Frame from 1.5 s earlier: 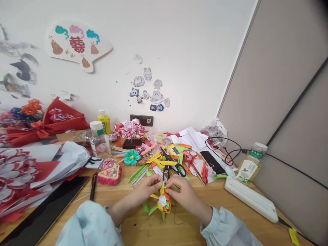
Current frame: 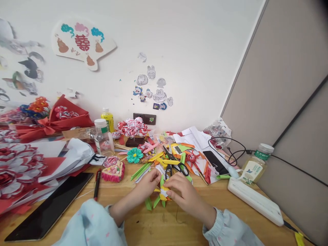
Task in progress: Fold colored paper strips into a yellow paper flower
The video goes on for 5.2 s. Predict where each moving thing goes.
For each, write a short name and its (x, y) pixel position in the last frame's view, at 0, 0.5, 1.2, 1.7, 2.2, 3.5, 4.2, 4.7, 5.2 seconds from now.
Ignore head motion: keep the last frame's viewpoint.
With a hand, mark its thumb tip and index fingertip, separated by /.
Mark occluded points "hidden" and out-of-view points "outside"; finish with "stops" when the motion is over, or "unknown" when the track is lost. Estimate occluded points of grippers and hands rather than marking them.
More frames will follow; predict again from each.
yellow folded paper flower with green tips: (163, 194) (165, 193) (168, 187) (171, 190) (171, 190) (170, 194) (171, 194) (171, 201) (169, 202)
left hand: (163, 177)/(159, 181) (162, 175)/(159, 179) (164, 171)/(163, 177) (169, 183)/(169, 181) (168, 184)/(169, 181) (168, 186)/(168, 185) (169, 187)/(169, 184) (171, 188)/(166, 191) (167, 191)/(165, 191)
right hand: (166, 192)/(162, 191) (165, 192)/(162, 189) (176, 175)/(174, 176) (170, 182)/(171, 179) (171, 182)/(173, 181) (169, 185)/(173, 183) (169, 185)/(173, 183) (167, 188)/(172, 187) (166, 193)/(171, 190)

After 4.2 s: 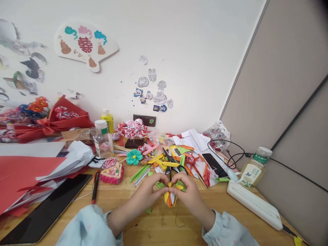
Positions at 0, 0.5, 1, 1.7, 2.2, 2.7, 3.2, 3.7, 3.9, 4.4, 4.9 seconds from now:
yellow folded paper flower with green tips: (170, 196) (170, 203) (168, 205) (167, 205) (168, 204) (169, 206) (169, 207) (169, 210) (168, 209) (169, 205) (167, 199)
left hand: (168, 189)/(168, 187) (170, 190)/(165, 193) (166, 194)/(164, 193) (166, 195)/(166, 193) (166, 194)/(165, 194) (166, 196)/(165, 195) (165, 200)/(165, 196) (164, 201)/(165, 197) (164, 201)/(165, 198) (169, 191)/(164, 194) (169, 185)/(162, 188)
right hand: (168, 187)/(172, 186) (166, 190)/(171, 189) (165, 196)/(170, 192) (164, 193)/(169, 191) (166, 192)/(169, 190) (168, 193)/(168, 192) (169, 200)/(167, 195) (171, 200)/(167, 197) (169, 200)/(167, 197) (168, 194)/(165, 191) (169, 190)/(166, 192)

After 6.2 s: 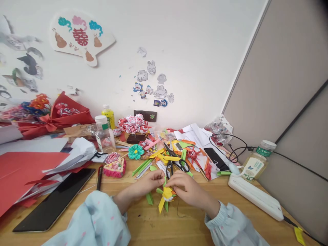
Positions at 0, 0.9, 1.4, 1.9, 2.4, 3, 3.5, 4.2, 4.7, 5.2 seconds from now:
yellow folded paper flower with green tips: (168, 194) (171, 185) (169, 185) (170, 186) (169, 194) (170, 197) (169, 196) (169, 195) (169, 195) (170, 192)
left hand: (170, 180)/(163, 184) (169, 178)/(169, 177) (170, 179)/(171, 176) (167, 178)/(167, 180) (171, 184)/(167, 185) (172, 185)/(164, 186) (174, 186)/(168, 186) (174, 187)/(164, 186) (172, 181)/(168, 184) (168, 186)/(166, 184)
right hand: (175, 186)/(163, 189) (172, 176)/(173, 176) (171, 178)/(172, 177) (170, 177)/(173, 179) (167, 185)/(170, 183) (167, 185)/(173, 185) (167, 185)/(170, 183) (169, 185)/(171, 185) (169, 182)/(170, 182) (170, 181)/(171, 183)

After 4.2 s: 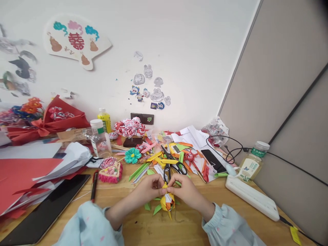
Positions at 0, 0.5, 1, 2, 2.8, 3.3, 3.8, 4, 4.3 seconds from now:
left hand: (171, 191)/(162, 191) (170, 186)/(166, 189) (166, 191)/(164, 189) (167, 188)/(164, 189) (166, 183)/(161, 186) (164, 182)/(161, 185) (165, 180)/(160, 185) stops
right hand: (167, 189)/(169, 189) (167, 186)/(168, 187) (168, 185)/(169, 187) (169, 190)/(169, 191) (164, 187)/(163, 190) (164, 190)/(161, 188) (166, 188)/(163, 192) (166, 188)/(162, 187) (166, 187)/(161, 188)

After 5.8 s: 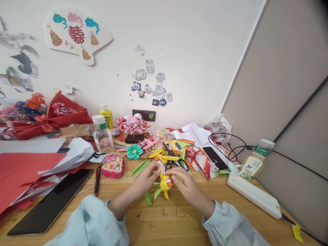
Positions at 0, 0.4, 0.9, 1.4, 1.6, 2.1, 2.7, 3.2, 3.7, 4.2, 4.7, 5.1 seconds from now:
yellow folded paper flower with green tips: (165, 183) (164, 185) (164, 187) (165, 184) (169, 176) (167, 178) (166, 173) (166, 174) stops
right hand: (171, 176)/(164, 175) (170, 181)/(163, 180) (166, 187)/(162, 180) (167, 185)/(162, 178) (172, 176)/(168, 167) (169, 180)/(163, 172) (170, 177)/(169, 164) (171, 177)/(167, 165) (177, 167)/(175, 160) (174, 171)/(172, 168) stops

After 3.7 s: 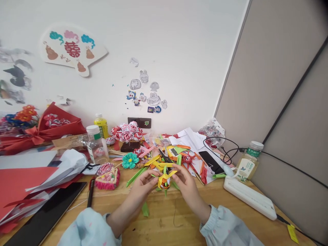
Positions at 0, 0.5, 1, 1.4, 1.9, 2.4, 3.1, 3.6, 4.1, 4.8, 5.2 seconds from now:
yellow folded paper flower with green tips: (164, 181) (166, 182) (166, 183) (165, 182) (168, 181) (165, 185) (167, 184) (169, 190) (163, 177) (166, 182) (172, 192)
left hand: (159, 178)/(159, 177) (162, 183)/(161, 177) (161, 183)/(162, 177) (160, 183)/(162, 179) (159, 180)/(158, 176) (160, 184)/(160, 181) (160, 184)/(162, 178) (165, 192)/(165, 192) (156, 175)/(154, 187) (158, 177)/(161, 174) (170, 197)/(170, 188)
right hand: (173, 175)/(171, 167) (171, 179)/(169, 176) (171, 180)/(169, 177) (171, 180)/(168, 178) (175, 173)/(174, 170) (167, 181)/(170, 178) (171, 180)/(171, 175) (168, 184)/(169, 179) (170, 176)/(170, 183) (172, 174)/(174, 183) (170, 177)/(170, 184)

